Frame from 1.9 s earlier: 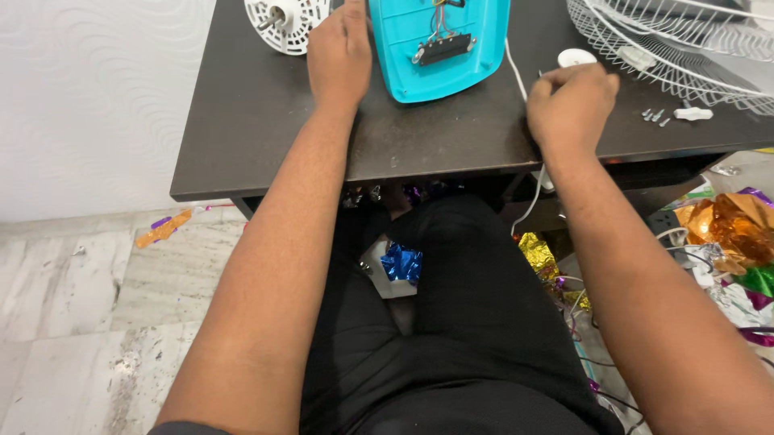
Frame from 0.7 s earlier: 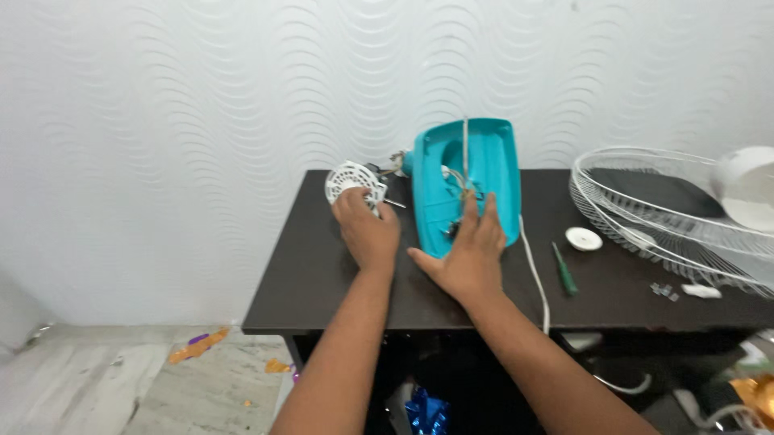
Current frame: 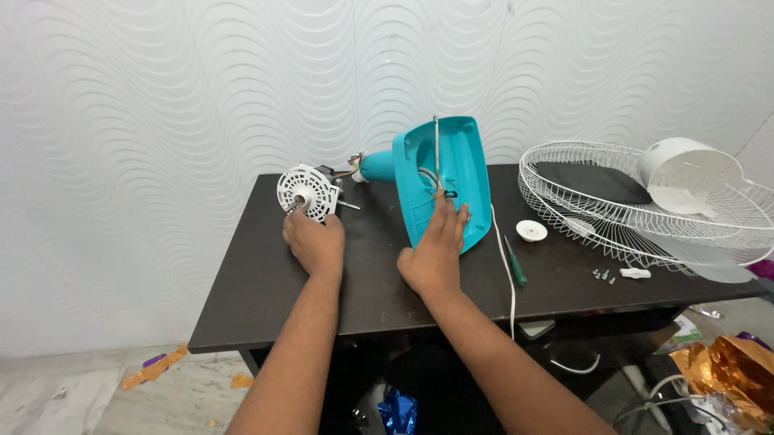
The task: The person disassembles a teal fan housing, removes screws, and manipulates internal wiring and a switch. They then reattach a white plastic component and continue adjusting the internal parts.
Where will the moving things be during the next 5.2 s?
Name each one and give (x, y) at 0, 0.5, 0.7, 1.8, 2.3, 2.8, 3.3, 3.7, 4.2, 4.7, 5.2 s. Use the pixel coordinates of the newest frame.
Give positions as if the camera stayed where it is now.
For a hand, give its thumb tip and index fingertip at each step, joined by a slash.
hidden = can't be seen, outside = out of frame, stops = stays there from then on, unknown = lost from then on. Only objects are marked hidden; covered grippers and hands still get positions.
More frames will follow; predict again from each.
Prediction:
teal fan base housing: (441, 181) (414, 193) (410, 199) (394, 203) (390, 197) (383, 212) (387, 213) stops
white cylindrical capacitor: (388, 180) (388, 180) (388, 180) (388, 180) (388, 180) hidden hidden hidden (393, 190) (401, 222) (406, 206)
left hand: (328, 218)/(301, 209) (333, 198)/(334, 208) (370, 209)/(367, 203) (346, 205)/(321, 193) (391, 218)/(390, 193) (372, 215)/(366, 194) (377, 218)/(372, 199) (380, 219)/(375, 200) (387, 225)/(379, 199) (385, 215)/(382, 202) (396, 215)/(385, 210)
right hand: (413, 249)/(443, 193) (378, 255)/(414, 210) (388, 245)/(409, 214) (426, 232)/(428, 225) (411, 229)/(410, 223) (380, 193)/(380, 187) (394, 205)/(390, 203) (382, 194)/(380, 192) (398, 195)/(417, 174) (393, 238)/(404, 219) (398, 229)/(416, 217)

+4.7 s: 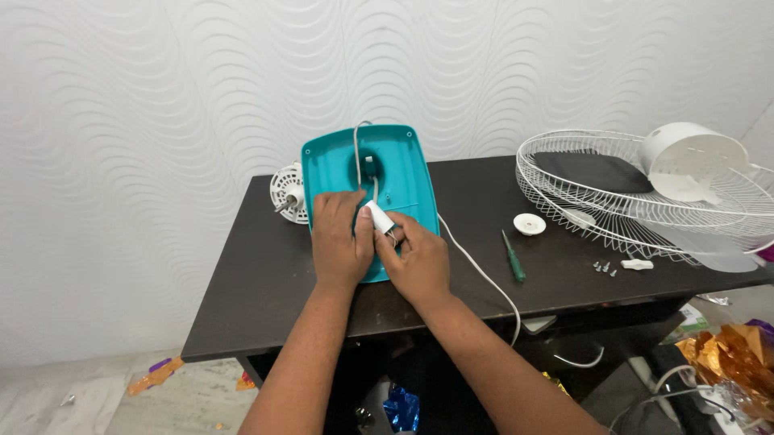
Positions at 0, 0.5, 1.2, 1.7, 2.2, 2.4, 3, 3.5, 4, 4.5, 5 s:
teal fan base housing: (369, 199) (368, 200) (382, 208) (380, 205) (371, 203) (372, 203) (365, 199) stops
white cylindrical capacitor: (379, 217) (382, 203) (376, 203) (380, 194) (413, 220) (409, 218) (390, 213) (375, 209) (373, 193) (372, 192) (367, 184)
left hand: (366, 209)/(363, 195) (377, 209)/(367, 204) (383, 209)/(378, 195) (376, 201)/(379, 170) (401, 213)/(400, 204) (424, 220)/(403, 208) (396, 224)/(401, 189) (383, 217)/(377, 189) (377, 199)/(363, 173) (377, 202)/(360, 180) (373, 192)/(362, 175)
right hand: (376, 232)/(388, 212) (380, 223)/(398, 210) (423, 216)/(442, 197) (428, 219)/(442, 194) (426, 217)/(437, 192) (424, 212)/(437, 193) (420, 218)/(429, 196) stops

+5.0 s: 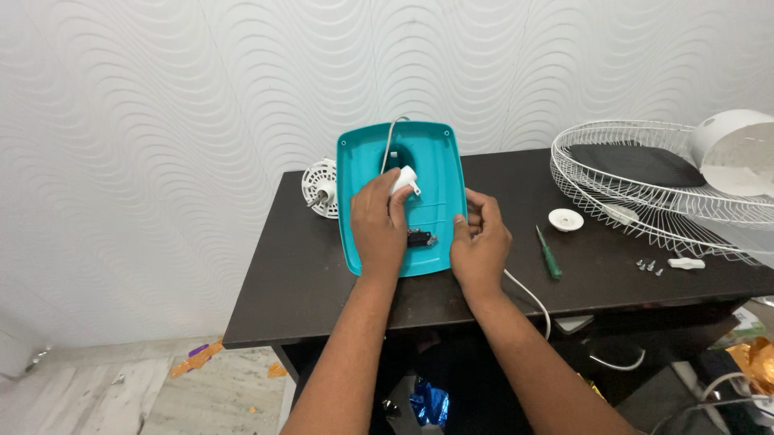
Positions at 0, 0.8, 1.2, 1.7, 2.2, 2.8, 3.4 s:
white cylindrical capacitor: (404, 181) (403, 175) (404, 177) (402, 177) (409, 175) (412, 169) (415, 168)
left hand: (410, 189)/(399, 172) (397, 194)/(392, 167) (390, 198)/(392, 169) (389, 198)/(389, 171) (398, 192)/(395, 168) (404, 185)/(399, 163) (407, 185)/(400, 163)
right hand: (458, 216)/(464, 193) (456, 214)/(462, 190) (456, 212)/(462, 190) (455, 214)/(461, 193) (595, 250)/(600, 243) (644, 270)/(655, 255) (638, 264)/(649, 257)

